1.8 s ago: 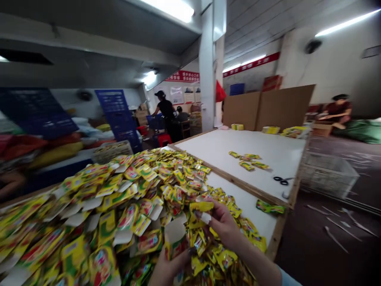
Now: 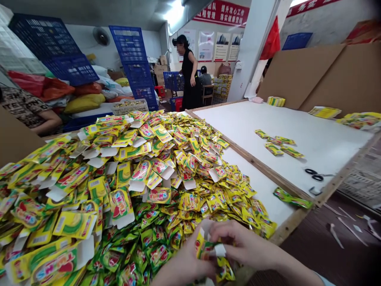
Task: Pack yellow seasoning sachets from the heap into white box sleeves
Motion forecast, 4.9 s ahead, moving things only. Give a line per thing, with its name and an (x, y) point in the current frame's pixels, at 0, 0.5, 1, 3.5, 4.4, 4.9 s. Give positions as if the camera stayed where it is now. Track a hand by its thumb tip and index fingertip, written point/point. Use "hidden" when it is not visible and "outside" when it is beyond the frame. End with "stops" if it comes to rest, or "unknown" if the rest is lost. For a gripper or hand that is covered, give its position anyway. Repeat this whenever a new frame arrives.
yellow box sleeve: (141, 175) (141, 175) (141, 175) hidden (172, 283) (191, 282)
left hand: (221, 274)/(220, 236) (142, 239)/(147, 228) (159, 235)/(162, 229) unknown
right hand: (216, 243)/(212, 248) (206, 201)/(202, 189) (204, 204)/(200, 202) (183, 225)/(176, 222) (193, 277)/outside outside

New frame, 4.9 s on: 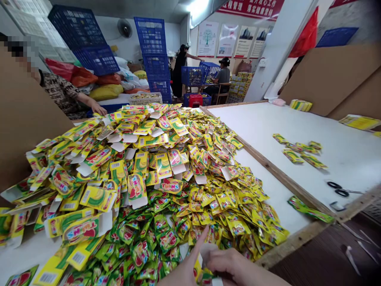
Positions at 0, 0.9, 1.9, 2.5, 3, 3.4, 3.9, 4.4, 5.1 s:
yellow box sleeve: (170, 186) (170, 186) (170, 186) (182, 200) (182, 231) (183, 250) (194, 260) (205, 254) hidden
small bunch of seasoning sachets: hidden hidden (183, 217) (201, 215) (205, 209) (189, 235) hidden hidden hidden
left hand: outside/(209, 229) (177, 227)/(178, 211) (171, 221)/(174, 213) (181, 220)/(187, 202) (196, 243)/(191, 225) (202, 266)/(198, 238) outside/(203, 247) (222, 284)/(216, 235) (155, 220)/(154, 219)
right hand: (210, 279)/outside (264, 181)/(257, 180) (188, 225)/(185, 224) (199, 219)/(196, 214) (209, 211)/(206, 203) (206, 239)/(188, 241) (208, 246)/(200, 257) (216, 248)/(215, 258) (182, 214)/(180, 212)

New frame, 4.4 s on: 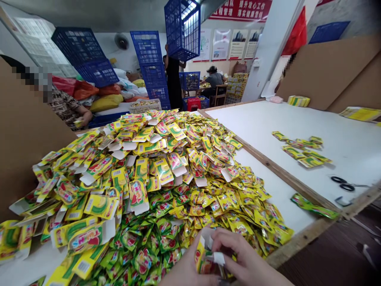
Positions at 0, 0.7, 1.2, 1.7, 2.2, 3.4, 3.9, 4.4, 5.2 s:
yellow box sleeve: (164, 171) (164, 171) (164, 171) (164, 171) (162, 223) (202, 265) hidden hidden hidden
small bunch of seasoning sachets: hidden hidden (177, 227) (208, 215) (188, 241) hidden hidden hidden hidden
small bunch of seasoning sachets: hidden hidden hidden hidden hidden hidden hidden (180, 223) (192, 231)
left hand: (223, 285)/(217, 236) (155, 224)/(155, 224) (171, 223)/(174, 225) (162, 177)/(164, 172) (170, 219)/(174, 207) outside/(216, 252) (179, 207)/(185, 196) (179, 220)/(182, 216) (195, 247)/(191, 216)
right hand: (215, 249)/(215, 259) (183, 217)/(181, 216) (179, 227)/(179, 206) (208, 213)/(204, 208) (189, 236)/(187, 235) (210, 280)/outside (266, 173)/(258, 163) (199, 197)/(196, 201) (194, 242)/(186, 226)

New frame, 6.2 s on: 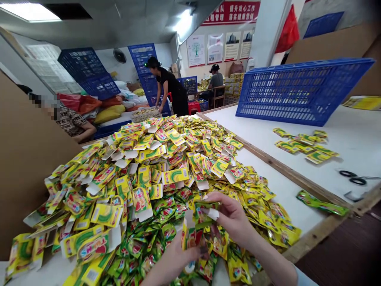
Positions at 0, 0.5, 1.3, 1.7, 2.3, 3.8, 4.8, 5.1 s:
yellow box sleeve: (192, 234) (195, 252) (261, 170) hidden hidden hidden hidden hidden
yellow box sleeve: (176, 176) (176, 176) (176, 176) (176, 176) (176, 176) (181, 234) (212, 260) (227, 234)
small bunch of seasoning sachets: hidden hidden hidden hidden (186, 245) (214, 205) hidden hidden
left hand: (201, 247)/(201, 233) (211, 275)/(208, 249) (189, 255)/(191, 230) (172, 245)/(175, 240) (188, 243)/(189, 232) (194, 236)/(193, 225) (216, 283)/(214, 231) (218, 264)/(208, 212)
right hand: (208, 212)/(206, 206) (216, 244)/(198, 245) (273, 187)/(267, 176) (220, 229)/(213, 220) (199, 235)/(185, 232) (212, 208)/(211, 201) (226, 264)/(215, 278) (246, 227)/(242, 234)

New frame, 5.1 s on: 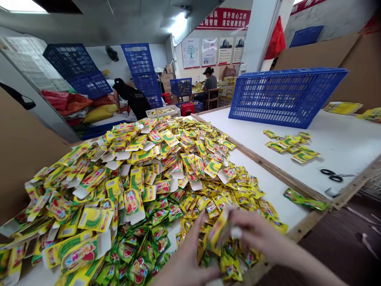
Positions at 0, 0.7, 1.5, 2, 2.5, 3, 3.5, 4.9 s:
yellow box sleeve: (218, 232) (256, 168) stops
yellow box sleeve: (163, 187) (163, 187) (166, 184) (176, 209) (182, 225) (190, 245) (201, 265) hidden
small bunch of seasoning sachets: hidden hidden (200, 205) (206, 200) (195, 222) hidden hidden hidden
left hand: (210, 263)/(201, 212) (157, 218)/(160, 213) (170, 193)/(173, 183) (181, 209)/(181, 202) unknown
right hand: (236, 224)/(233, 231) (187, 201)/(185, 204) (206, 221)/(203, 222) (208, 202)/(203, 192) (210, 225)/(191, 223) (208, 238)/(194, 241) (213, 271)/outside (188, 216)/(189, 217)

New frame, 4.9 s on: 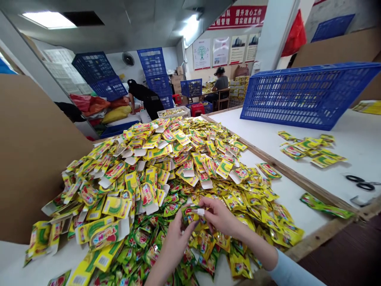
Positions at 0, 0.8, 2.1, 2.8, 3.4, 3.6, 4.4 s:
yellow box sleeve: hidden hidden (247, 174) (206, 232) (216, 249) (222, 253) hidden
small bunch of seasoning sachets: (192, 214) (198, 253) (284, 219) (250, 213) (221, 238) hidden hidden
left hand: (192, 220)/(188, 210) (190, 246)/(192, 231) (245, 183)/(251, 165) (217, 226)/(214, 221) (235, 270)/(233, 250) (237, 282)/(237, 247) (210, 273)/(209, 240)
right hand: (199, 211)/(200, 212) (215, 256)/(208, 255) (278, 215)/(272, 209) (242, 210)/(243, 210) (243, 250)/(219, 237) (237, 261)/(222, 272) (257, 214)/(258, 194)

